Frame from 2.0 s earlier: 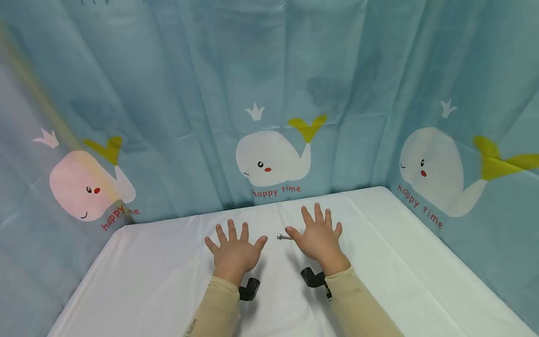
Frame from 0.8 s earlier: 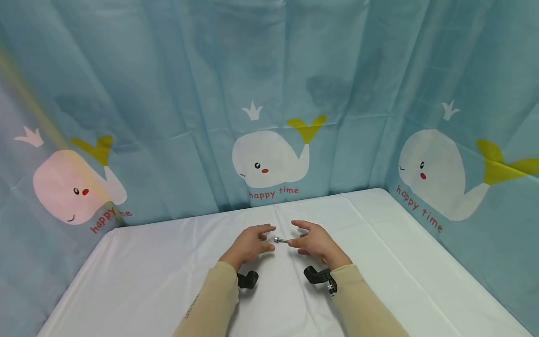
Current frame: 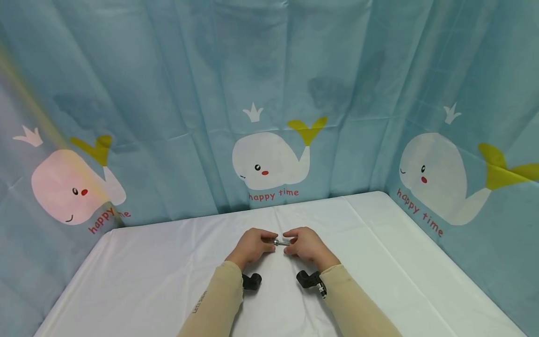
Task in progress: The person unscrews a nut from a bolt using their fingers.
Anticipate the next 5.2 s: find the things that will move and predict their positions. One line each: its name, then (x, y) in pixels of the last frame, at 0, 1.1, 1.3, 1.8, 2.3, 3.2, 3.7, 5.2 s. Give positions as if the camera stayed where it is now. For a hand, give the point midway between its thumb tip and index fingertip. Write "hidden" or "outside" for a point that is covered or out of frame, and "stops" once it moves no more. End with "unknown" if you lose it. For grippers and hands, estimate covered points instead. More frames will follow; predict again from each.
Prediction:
silver metal bolt: (284, 243) (281, 241) (279, 240) (278, 240) (275, 240) (269, 243) stops
right hand: (278, 246) (276, 243) (274, 242) (273, 241) (271, 241) (262, 243) stops

